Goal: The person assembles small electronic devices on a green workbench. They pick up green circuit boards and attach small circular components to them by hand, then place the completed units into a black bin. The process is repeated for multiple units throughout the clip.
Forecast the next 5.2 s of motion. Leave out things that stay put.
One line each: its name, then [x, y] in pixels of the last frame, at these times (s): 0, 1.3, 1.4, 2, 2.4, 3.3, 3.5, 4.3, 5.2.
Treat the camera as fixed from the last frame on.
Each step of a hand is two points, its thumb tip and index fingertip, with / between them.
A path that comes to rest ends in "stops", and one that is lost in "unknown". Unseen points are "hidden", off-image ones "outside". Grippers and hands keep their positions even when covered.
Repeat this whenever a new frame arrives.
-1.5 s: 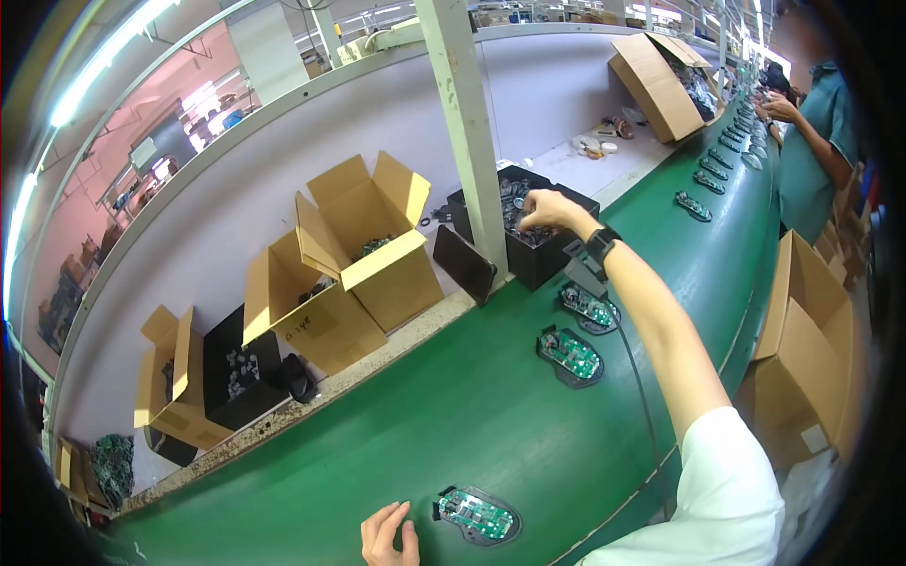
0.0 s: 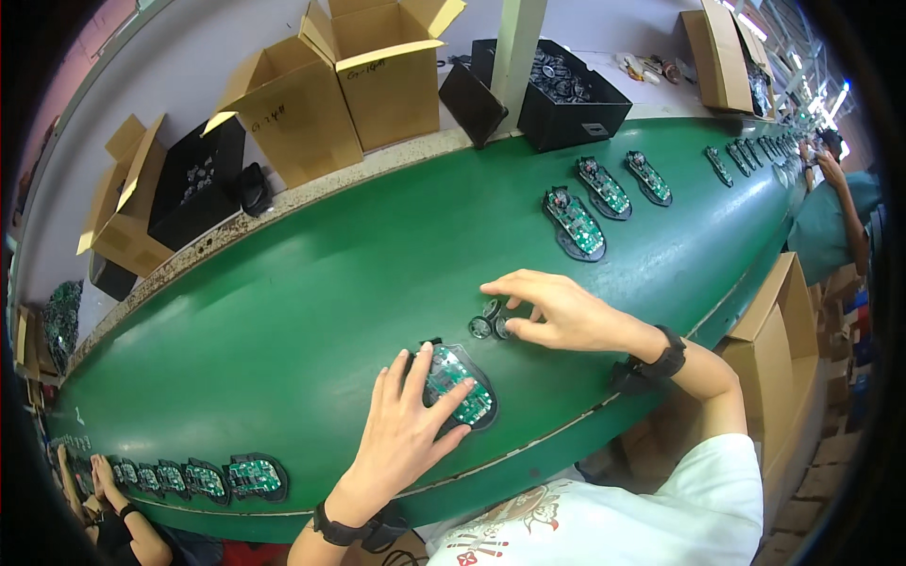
mouse base with green circuit board: [456, 385] [490, 389] [491, 388] [494, 384] [491, 381] [476, 375] [476, 374] [480, 375] [486, 367]
small round scroll wheel: [480, 327] [485, 368] [481, 367] [479, 359] [472, 364] [456, 376] [456, 374] [457, 375] [464, 362]
small round scroll wheel: [503, 325] [526, 305] stops
left hand: [460, 430]/[470, 386] [474, 435]/[487, 389] [477, 434]/[488, 388] [478, 429]/[493, 383] [479, 426]/[493, 382] [440, 420]/[482, 386] [438, 420]/[482, 387] [449, 428]/[488, 390] [408, 425]/[430, 367]
right hand: [511, 327]/[487, 291] [501, 381]/[478, 353] [496, 378]/[474, 348] [501, 371]/[483, 346] [507, 375]/[486, 349] [524, 392]/[524, 381] [517, 402]/[518, 389] [514, 400]/[510, 388] [527, 416]/[510, 387]

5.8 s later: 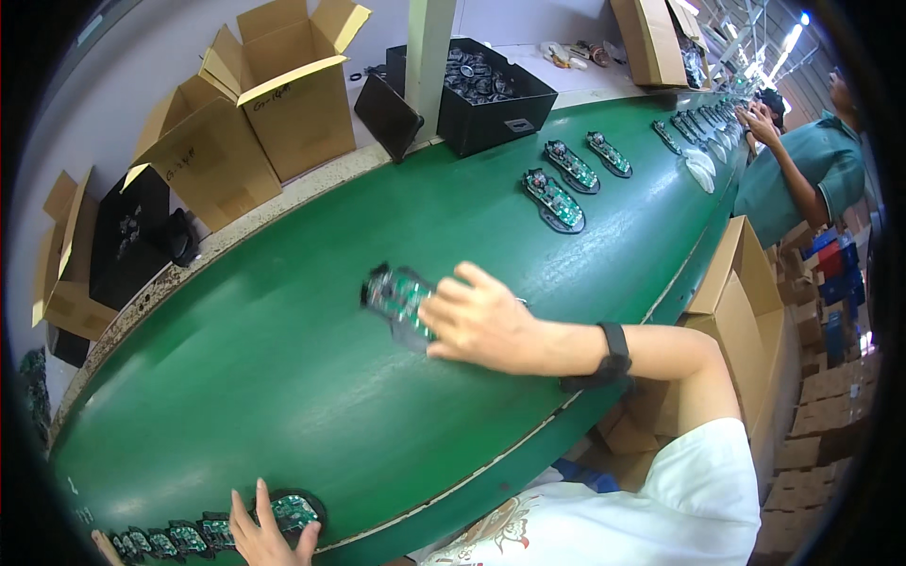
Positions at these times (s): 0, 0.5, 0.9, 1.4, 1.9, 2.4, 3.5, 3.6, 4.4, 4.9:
mouse base with green circuit board: [405, 306] [469, 214] stops
mouse base with green circuit board: [290, 512] [323, 471] [351, 429] [376, 422] [433, 416] [431, 418] [432, 412] [434, 411] [430, 405] [416, 405]
mouse base with green circuit board: [553, 201] [553, 201] [535, 179] stops
small round scroll wheel: [379, 293] [451, 195] stops
small round scroll wheel: [484, 326] [484, 326] [484, 326] [484, 326] [408, 377] [381, 408] [399, 394] [399, 394] [405, 389] [386, 406]
left hand: [312, 525]/[264, 483] [342, 494]/[313, 446] [366, 462]/[372, 415] [391, 472]/[390, 423] [426, 465]/[434, 420] [413, 454]/[433, 415] [417, 447]/[432, 411] [418, 446]/[433, 411] [418, 439]/[434, 404] [394, 447]/[423, 407]
right hand: [440, 350]/[435, 315] [516, 233]/[517, 196] [549, 222]/[546, 189] [506, 334]/[490, 292] [436, 374]/[415, 357] [441, 400]/[414, 397] [447, 397]/[418, 383] [451, 399]/[418, 382] [458, 402]/[428, 383] [468, 397]/[452, 386]

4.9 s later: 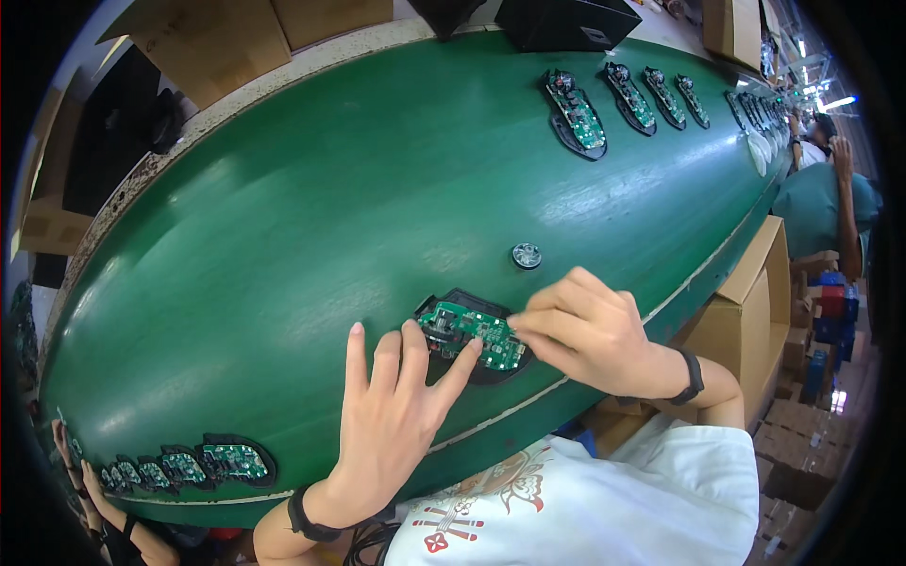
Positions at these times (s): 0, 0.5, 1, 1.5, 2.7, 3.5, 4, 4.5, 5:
mouse base with green circuit board: [473, 335] [477, 339] [480, 334] [481, 330] [523, 107] stops
mouse base with green circuit board: [238, 461] [238, 461] [238, 461] [238, 461] [378, 357] [445, 344] [447, 344] [439, 339] [432, 339]
small round scroll wheel: [442, 335] [448, 333] [454, 326] [452, 322] [494, 78] stops
small round scroll wheel: [527, 256] [527, 256] [527, 256] [527, 256] [549, 228] [427, 325] [426, 321] [420, 323] [414, 326]
left hand: [428, 382]/[474, 337] [422, 383]/[477, 344] [443, 380]/[484, 343] [432, 390]/[474, 337] [384, 398]/[384, 330] [410, 400]/[430, 345] [409, 387]/[432, 344] [405, 381]/[427, 339] [396, 376]/[428, 335]
right hand: [530, 333]/[519, 317] [513, 357]/[514, 345] [521, 352]/[516, 341] [525, 365]/[513, 349] [570, 255]/[541, 229] [423, 344]/[392, 311] [432, 334]/[402, 311] [451, 337]/[411, 310] [453, 324]/[418, 292]

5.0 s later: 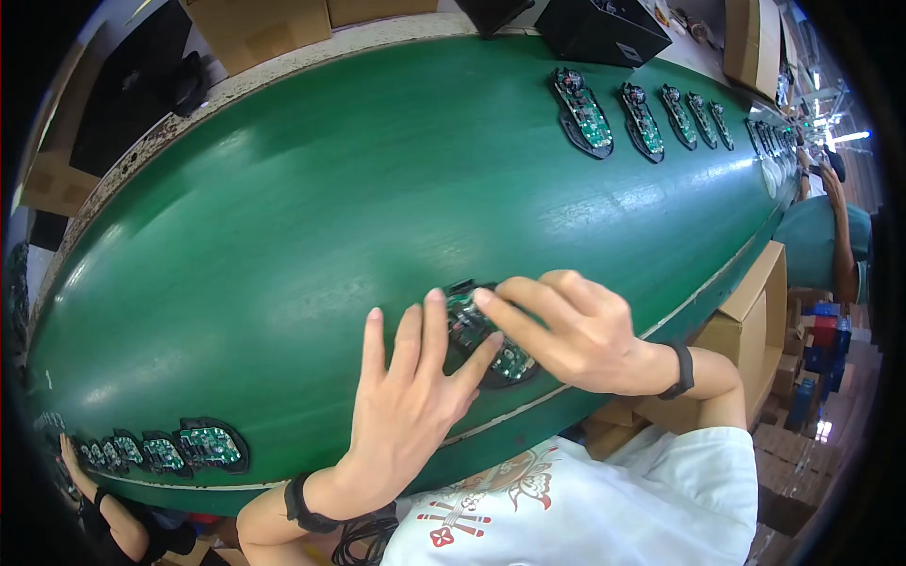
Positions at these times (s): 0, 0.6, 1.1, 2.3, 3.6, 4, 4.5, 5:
mouse base with green circuit board: [491, 337] [473, 326] [479, 323] [501, 187] [533, 148] stops
mouse base with green circuit board: [214, 444] [214, 444] [214, 444] [214, 444] [336, 372] [352, 363] [352, 365] [421, 343]
mouse base with green circuit board: [163, 451] [163, 451] [163, 451] hidden [237, 311] [247, 300] [265, 293] [265, 293]
small round scroll wheel: [469, 323] [445, 329] [452, 326] [475, 163] [512, 118] stops
small round scroll wheel: hidden hidden hidden hidden hidden hidden [440, 254] [461, 246]
small round scroll wheel: hidden hidden hidden hidden hidden hidden [427, 252] [471, 215]
left hand: [451, 375]/[490, 332] [424, 383]/[483, 335] [425, 378]/[489, 334] [246, 436]/[175, 375] [359, 368]/[301, 296] [367, 368]/[304, 291] [368, 404]/[348, 339] [413, 396]/[445, 336]
right hand: [520, 322]/[495, 288] [515, 357]/[512, 340] [521, 353]/[514, 338] [525, 261]/[519, 214] [554, 17]/[564, 16] outside [429, 280]/[423, 246] [479, 285]/[458, 229]

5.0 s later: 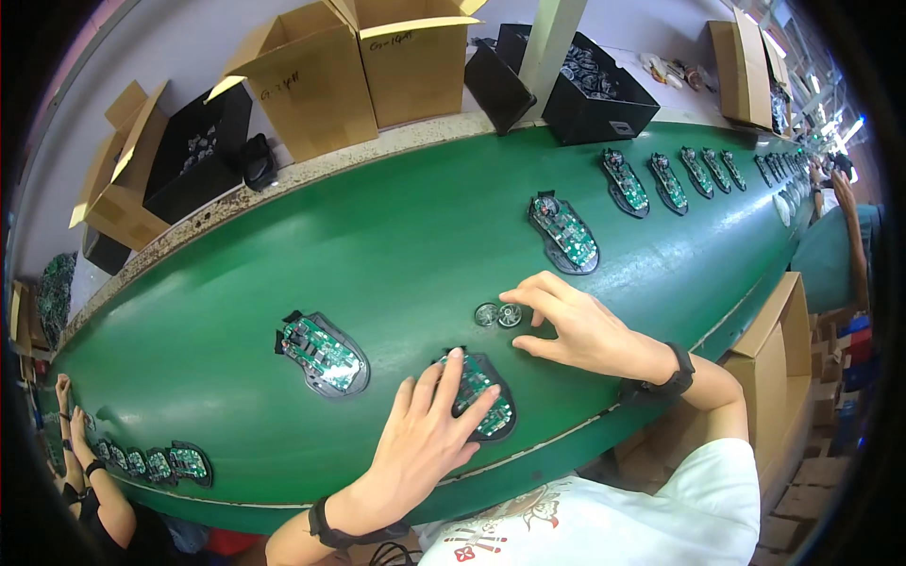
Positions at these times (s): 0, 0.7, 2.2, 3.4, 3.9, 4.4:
mouse base with green circuit board: [477, 393] [492, 387] [496, 373] [485, 365] [485, 363] [491, 360]
small round scroll wheel: [510, 314] [478, 362] hidden [465, 348] [466, 347] [475, 341]
left hand: [466, 446]/[497, 390] [463, 426]/[491, 386] [473, 415]/[503, 381] [453, 417]/[493, 384] [453, 422]/[495, 384] [445, 421]/[492, 392]
right hand: [525, 346]/[507, 300] [496, 388]/[494, 356] [524, 377]/[496, 343] [519, 407]/[519, 393] stops

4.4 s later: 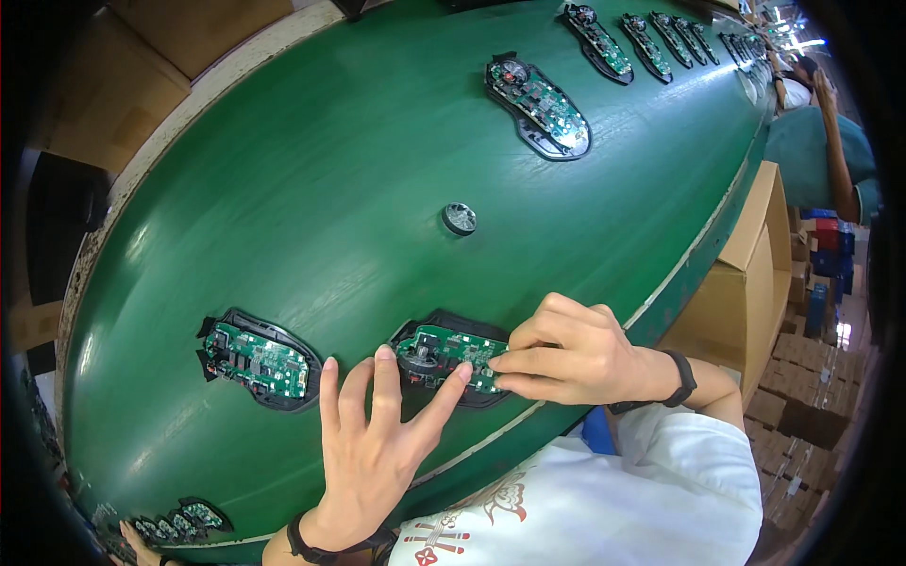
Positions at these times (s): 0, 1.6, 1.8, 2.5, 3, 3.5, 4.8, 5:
mouse base with green circuit board: [453, 359] [356, 161] stops
mouse base with green circuit board: [260, 358] [408, 352] [410, 349] [424, 352] [428, 345] [428, 336] [411, 348] [414, 345]
small round scroll wheel: [420, 362] [324, 122] stops
small round scroll wheel: [459, 219] [477, 195] [438, 248] [394, 330] [398, 323] [403, 317] [390, 353] [393, 350]
left hand: [416, 408]/[465, 369] [394, 425]/[401, 372] [398, 418]/[406, 366] [410, 410]/[416, 356] [413, 407]/[424, 349] [417, 400]/[425, 348] [392, 400]/[421, 355] [396, 401]/[423, 355]
right hand: [506, 379]/[497, 363] [478, 220]/[460, 179] [442, 282]/[420, 236] [403, 352]/[361, 318] [417, 344]/[379, 316] [450, 343]/[397, 320] [458, 361]/[450, 358] [458, 359]/[450, 355]

